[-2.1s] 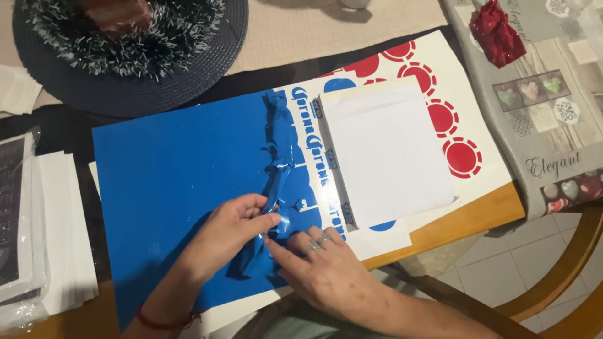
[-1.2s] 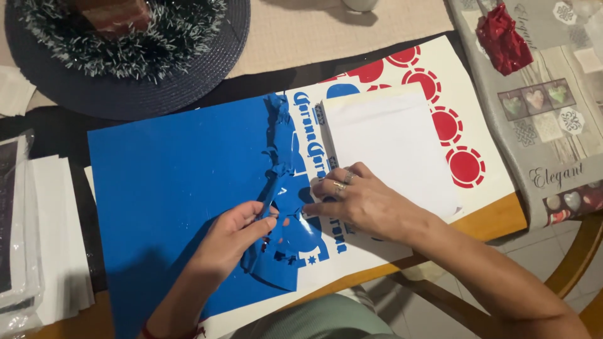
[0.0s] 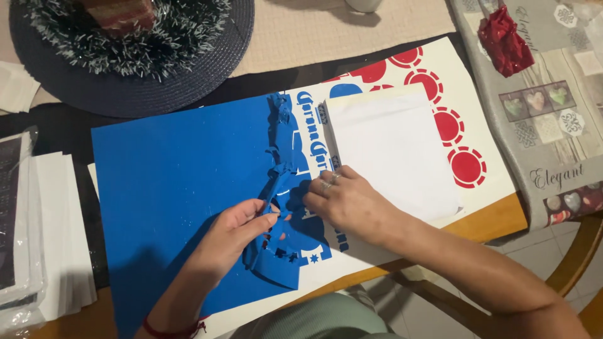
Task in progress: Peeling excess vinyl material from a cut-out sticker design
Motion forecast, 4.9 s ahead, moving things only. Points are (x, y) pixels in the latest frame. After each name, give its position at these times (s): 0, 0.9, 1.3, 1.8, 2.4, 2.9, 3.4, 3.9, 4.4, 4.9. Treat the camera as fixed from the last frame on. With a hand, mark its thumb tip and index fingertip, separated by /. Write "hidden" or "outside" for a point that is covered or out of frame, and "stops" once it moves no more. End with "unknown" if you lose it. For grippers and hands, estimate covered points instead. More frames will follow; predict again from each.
left hand: (271, 213)/(286, 211) (271, 210)/(285, 209) (271, 211)/(279, 209) (271, 214)/(277, 211) (271, 215)/(275, 212) (270, 216)/(273, 202) (272, 218)/(278, 213) stops
right hand: (314, 211)/(312, 202) (302, 211)/(302, 202) (310, 200)/(300, 191) (331, 221)/(309, 212) (321, 227)/(300, 224) (318, 224)/(305, 219) (299, 221)/(308, 220) (301, 220)/(307, 222) (305, 222)/(307, 225) (306, 234)/(306, 225)

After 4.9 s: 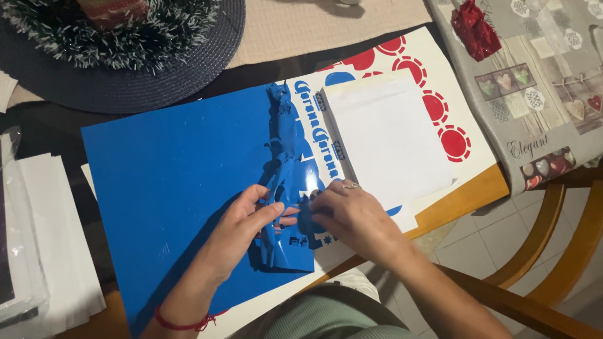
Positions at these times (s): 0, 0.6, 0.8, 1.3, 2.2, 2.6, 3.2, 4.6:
left hand: (278, 201)/(285, 197) (280, 201)/(286, 194) (285, 206)/(287, 203) (280, 202)/(285, 203) (277, 199)/(286, 195) (275, 199)/(284, 193) (271, 189)/(277, 198) (279, 200)/(275, 196)
right hand: (316, 218)/(315, 209) (318, 208)/(315, 208) (320, 205)/(314, 204) (327, 200)/(315, 198) (321, 215)/(322, 204) (321, 211)/(322, 200) (312, 193)/(312, 185) (281, 150)/(270, 142)

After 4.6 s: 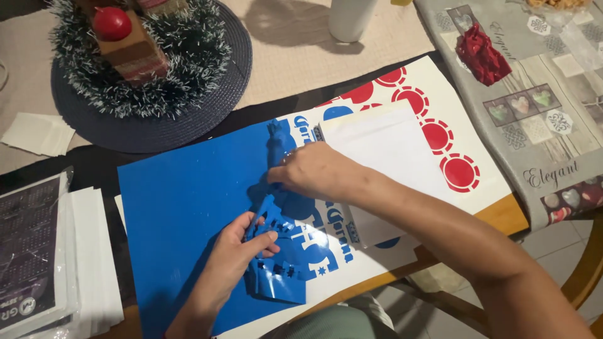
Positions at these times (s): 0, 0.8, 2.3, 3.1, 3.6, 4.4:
left hand: (274, 230)/(272, 225) (277, 218)/(282, 213) (268, 187)/(277, 177) (262, 190)/(274, 183) (261, 194)/(272, 181) (257, 191)/(269, 179)
right hand: (278, 183)/(268, 176) (260, 172)/(257, 172) (328, 218)/(306, 202) (328, 216)/(306, 202) (325, 214)/(309, 202) (309, 191)/(296, 197)

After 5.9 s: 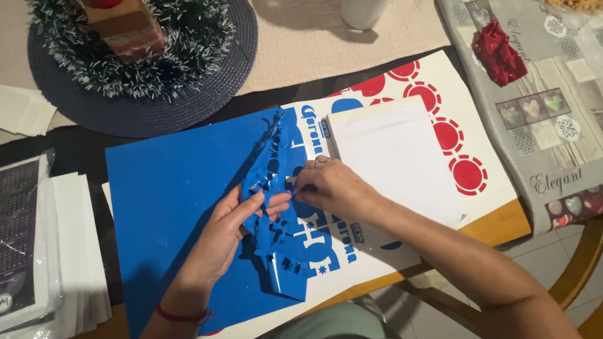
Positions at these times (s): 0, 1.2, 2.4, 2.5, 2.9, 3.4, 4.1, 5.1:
left hand: (260, 191)/(274, 174) (257, 193)/(268, 177) (256, 191)/(262, 180) (255, 194)/(264, 183) (258, 196)/(263, 184) (275, 191)/(259, 179) (264, 177)/(260, 172) (274, 180)/(276, 170)
right hand: (300, 197)/(298, 193) (299, 186)/(296, 189) (285, 178)/(274, 176) (280, 184)/(264, 179) (262, 174)/(240, 166) (255, 169)/(255, 168) (308, 142)/(299, 140) (286, 139)/(281, 140)

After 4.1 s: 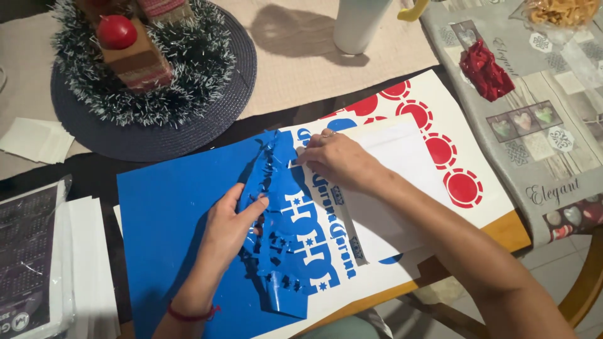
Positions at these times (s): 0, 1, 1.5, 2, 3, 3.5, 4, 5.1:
left hand: (265, 198)/(261, 193) (275, 201)/(277, 191) (277, 182)/(275, 185) (266, 179)/(268, 177) (260, 179)/(268, 177) (245, 183)/(252, 180) (258, 184)/(267, 183) (248, 185)/(262, 179)
right hand: (306, 163)/(299, 161) (286, 161)/(281, 162) (285, 160)/(280, 160) (290, 159)/(282, 158) (284, 162)/(277, 163) (304, 154)/(297, 154) (294, 180)/(286, 177) (297, 171)/(288, 169)

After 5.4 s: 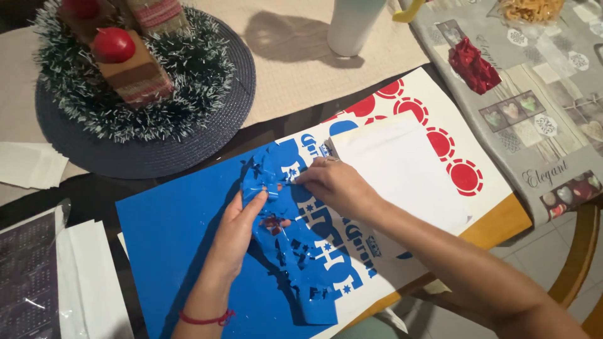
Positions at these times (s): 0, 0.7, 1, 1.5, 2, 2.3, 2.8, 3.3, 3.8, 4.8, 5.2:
left hand: (266, 195)/(273, 183) (265, 192)/(275, 180) (263, 192)/(275, 180) (263, 194)/(272, 183) (264, 195)/(251, 172) (262, 195)/(262, 169) (259, 195)/(267, 177) (261, 196)/(266, 175) (260, 196)/(257, 171) stops
right hand: (306, 183)/(300, 181) (295, 178)/(290, 177) (294, 178)/(290, 177) (288, 168)/(288, 172) (270, 165)/(265, 169) (260, 166)/(254, 166) (286, 122)/(280, 121) (279, 149)/(275, 147) (276, 144)/(277, 145) (280, 143)/(279, 144) (282, 142)/(279, 142)

